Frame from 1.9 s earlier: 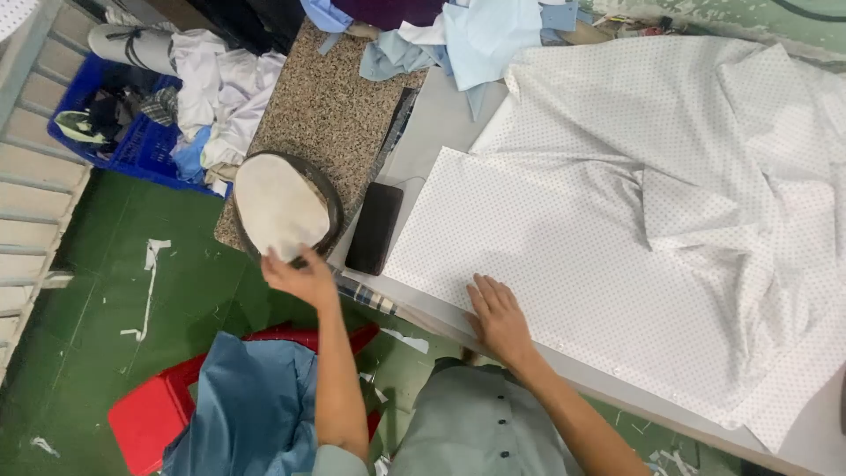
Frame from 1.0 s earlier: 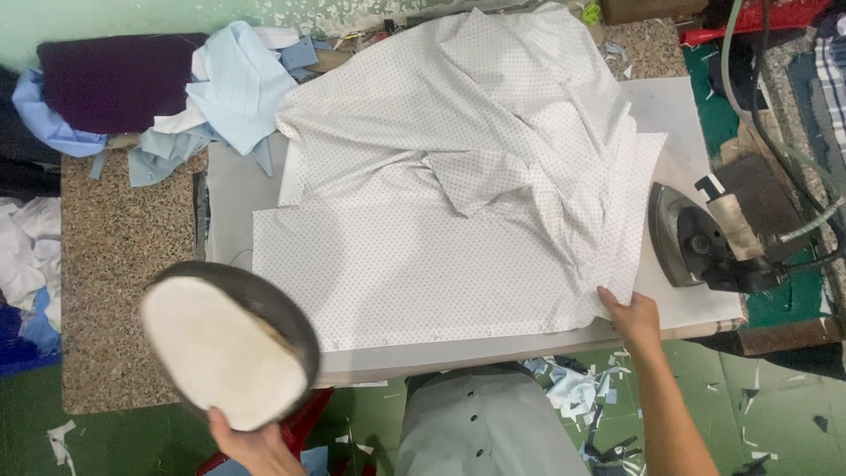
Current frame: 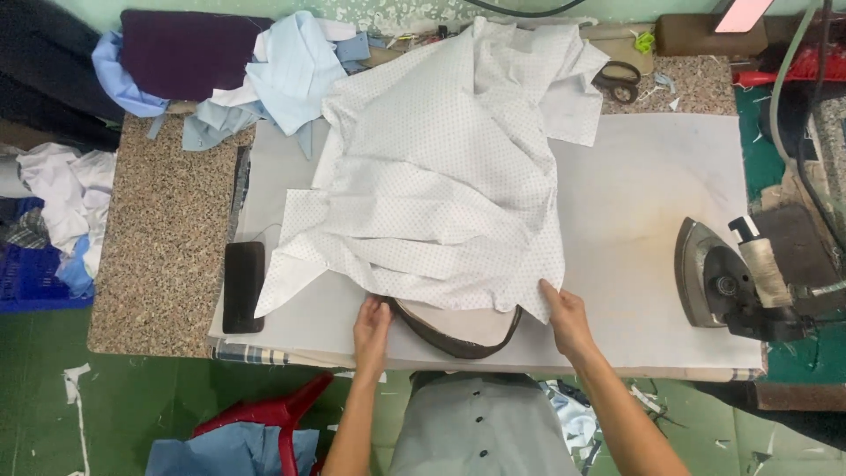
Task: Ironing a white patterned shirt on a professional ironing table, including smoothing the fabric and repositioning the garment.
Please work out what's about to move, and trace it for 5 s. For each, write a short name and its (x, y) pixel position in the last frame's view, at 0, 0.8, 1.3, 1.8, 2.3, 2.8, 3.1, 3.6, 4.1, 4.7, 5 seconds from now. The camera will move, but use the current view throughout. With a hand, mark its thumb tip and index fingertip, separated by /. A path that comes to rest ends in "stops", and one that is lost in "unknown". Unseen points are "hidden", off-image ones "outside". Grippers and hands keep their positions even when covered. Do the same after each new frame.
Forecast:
white dotted shirt: (443, 178) (452, 193) (455, 100) (438, 191) (442, 213) (440, 210) (449, 211) (446, 210) (441, 218) (440, 214) (435, 225)
oval pressing pad with dark sides: (457, 325) (494, 329) (494, 329) (494, 329) hidden hidden hidden hidden hidden hidden hidden
steam iron with hose: (727, 278) (727, 278) (727, 278) (727, 278) (727, 278) (727, 278) (727, 278) (726, 277) (599, 270) (456, 302) (487, 299)
left hand: (386, 302)/(372, 299) (372, 294)/(368, 278) (159, 131)/(145, 121) (279, 314)/(272, 310) (306, 381)/(268, 387) (456, 301)/(429, 265) (473, 308)/(457, 269) (553, 332)/(534, 288) (463, 338)/(424, 311) (478, 345)/(425, 333) (476, 344)/(425, 333)
right hand: (535, 279)/(527, 296) (539, 315)/(524, 319) (696, 92)/(676, 110) (573, 298)/(572, 315) (572, 328)/(577, 328) (499, 266)/(506, 243) (553, 299)/(556, 278) (763, 302)/(779, 267) (593, 267)/(623, 271) (430, 302)/(446, 280) (468, 300)/(482, 277)

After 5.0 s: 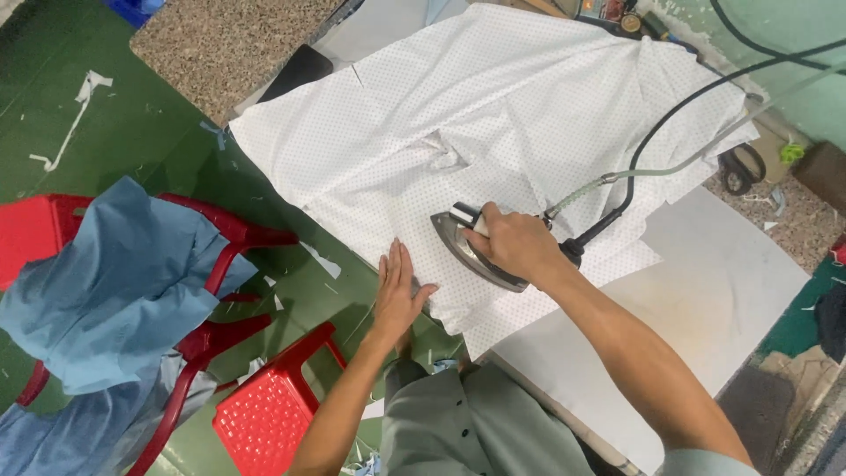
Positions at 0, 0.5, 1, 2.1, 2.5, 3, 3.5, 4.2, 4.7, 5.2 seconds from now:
white dotted shirt: (482, 165) (491, 158) (498, 167) (501, 159) (494, 155) (505, 182) (506, 176) (511, 176) (519, 175) (500, 175)
steam iron with hose: (482, 246) (453, 232) (524, 299) (669, 353) (669, 353) (669, 353) (669, 353) (669, 353) (669, 355) (528, 292)
left hand: (438, 286)/(405, 245) (437, 289)/(403, 246) (426, 283)/(397, 239) (390, 250)/(383, 207) (376, 247)/(368, 195) (344, 235)/(349, 232) (424, 273)/(436, 236) (455, 257)/(461, 210) (476, 353)/(496, 323) (416, 270)/(397, 204)
right hand: (467, 235)/(491, 229) (431, 218)/(453, 217) (514, 284)/(540, 281) (542, 315)/(576, 321) (511, 318)/(510, 344) (546, 377)/(545, 400) (497, 256)/(524, 235) (608, 321)/(635, 316) (676, 361)/(704, 363) (530, 280)/(565, 279)

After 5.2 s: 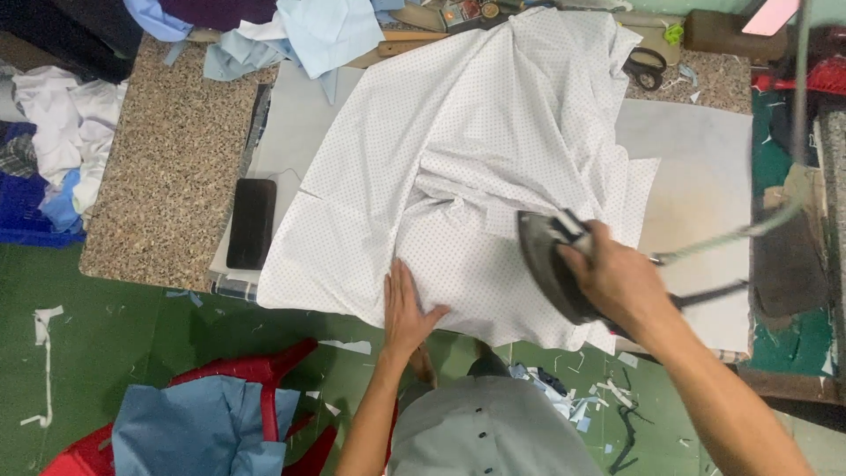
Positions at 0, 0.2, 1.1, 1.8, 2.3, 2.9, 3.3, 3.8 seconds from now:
white dotted shirt: (469, 185) (469, 183) (473, 182) (484, 185) (483, 188) (488, 183) (560, 193) (589, 212)
oval pressing pad with dark sides: hidden hidden hidden hidden hidden hidden (424, 242) (442, 264)
steam iron with hose: (566, 267) (442, 266) (479, 268) (728, 250) (722, 226) (751, 230) stops
left hand: (451, 305)/(402, 261) (453, 308)/(401, 265) (452, 311)/(401, 266) (513, 274)/(474, 239) (388, 244)/(369, 226) (366, 198)/(361, 202) (398, 227)/(390, 222) (401, 261)/(391, 256)
right hand: (561, 256)/(584, 237) (424, 250)/(449, 240) (464, 263)/(489, 257) (725, 225)/(750, 244) (720, 286)/(761, 234) (510, 291)/(525, 261) (606, 263)/(591, 283) (708, 259)/(710, 267)

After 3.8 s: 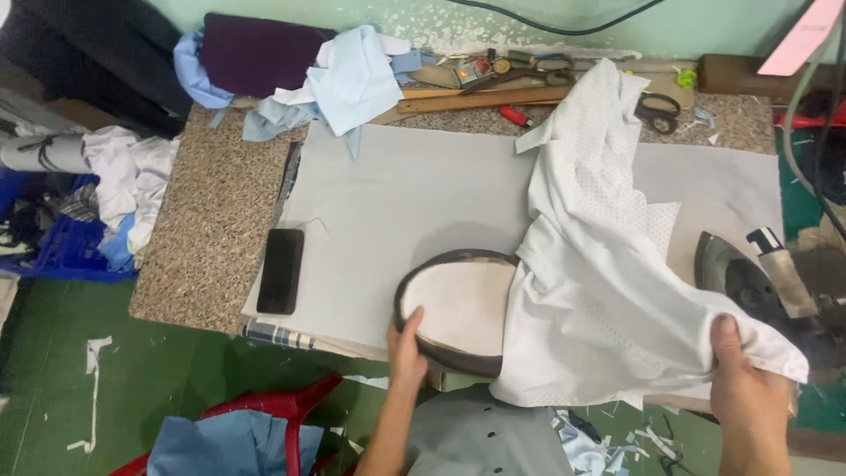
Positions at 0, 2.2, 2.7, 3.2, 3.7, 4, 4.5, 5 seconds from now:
white dotted shirt: (601, 264) (540, 64) (538, 179) (509, 200) (489, 193) (482, 195) (504, 190) (489, 199)
oval pressing pad with dark sides: (456, 311) (203, 269) stops
left hand: (415, 309)/(407, 301) outside (249, 215)/(265, 209) (314, 291)/(333, 278) (436, 297)/(431, 264) (444, 270)/(437, 242) (402, 259)/(380, 237) (645, 393)/(655, 375)
right hand: (726, 321)/(732, 326) outside (833, 280)/(796, 249) (739, 356)/(722, 344) (539, 333)/(534, 305) (541, 265)/(549, 246) (592, 367)/(590, 353) (786, 297)/(794, 274)

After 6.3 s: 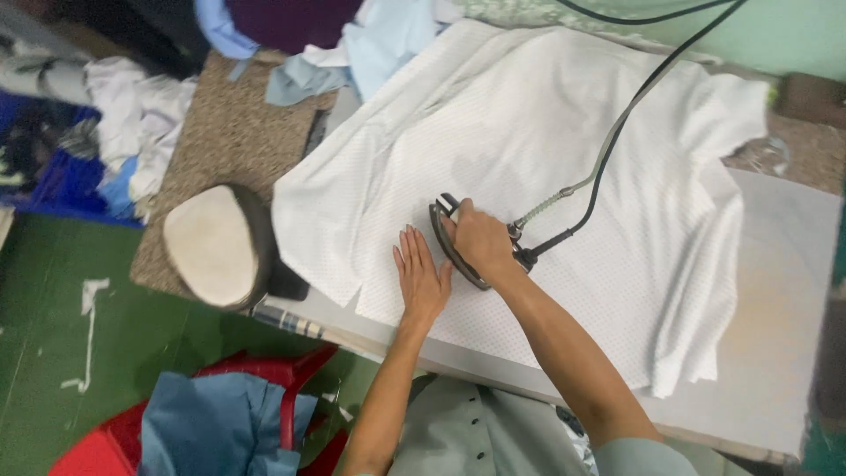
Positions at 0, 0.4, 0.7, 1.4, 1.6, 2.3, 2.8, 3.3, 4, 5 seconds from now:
white dotted shirt: (522, 192) (528, 192) (536, 195) (530, 204) (533, 204) (536, 203) (523, 206) (522, 259) (524, 250) (514, 250)
steam iron with hose: (465, 241) (638, 252) (625, 274) (593, 355) (740, 360) (791, 326) stops
left hand: (451, 260)/(420, 231) (501, 262)/(478, 231) (636, 433)/(646, 404) (451, 292)/(431, 262) (452, 292)/(431, 261) (450, 291)/(428, 260) (364, 294)/(354, 299) (330, 357)/(321, 369) (434, 286)/(428, 276) (371, 179)/(366, 172)
right hand: (445, 216)/(465, 223) (630, 219)/(647, 233) (605, 258)/(629, 256) (592, 352)/(606, 346) (764, 347)/(782, 356) (826, 362)/outside (658, 368)/(668, 372) (697, 467)/outside (615, 366)/(616, 348) (576, 322)/(594, 298)

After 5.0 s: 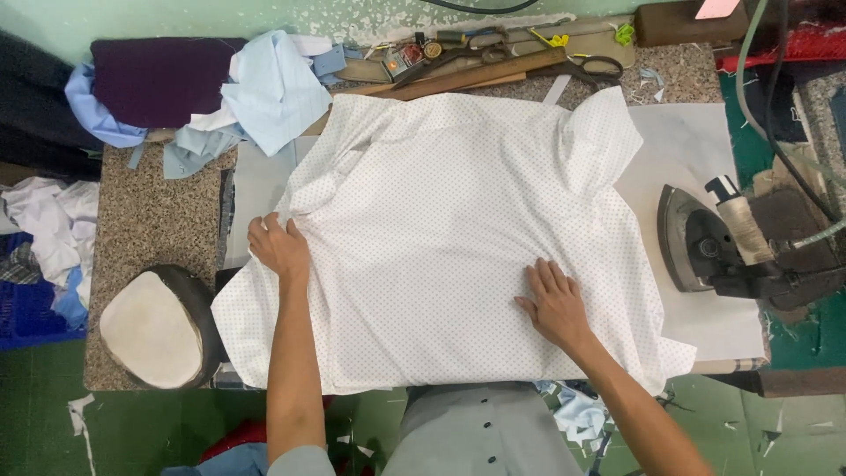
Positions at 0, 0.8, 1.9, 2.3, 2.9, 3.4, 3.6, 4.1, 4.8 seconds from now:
white dotted shirt: (449, 245) (450, 235) (449, 240) (451, 243) (441, 239) (432, 241) (433, 246) (421, 254) (438, 250)
steam iron with hose: (707, 242) (707, 242) (707, 242) (707, 242) (704, 241) (499, 303) (415, 307) (464, 178) (422, 328)
left hand: (288, 221)/(279, 216) (417, 296)/(400, 263) (425, 369)/(406, 369) (437, 333)/(423, 306) (566, 339)/(564, 301) (394, 327)/(363, 307) (399, 326)/(359, 310) (397, 325)/(358, 310) (344, 369)/(316, 343)
right hand: (518, 295)/(529, 267) (522, 295)/(530, 260) (505, 351)/(519, 347) (677, 270)/(723, 242) (706, 219)/(726, 219) (483, 311)/(497, 285) (377, 322)/(392, 301) (428, 158)/(456, 147) (387, 349)/(403, 334)

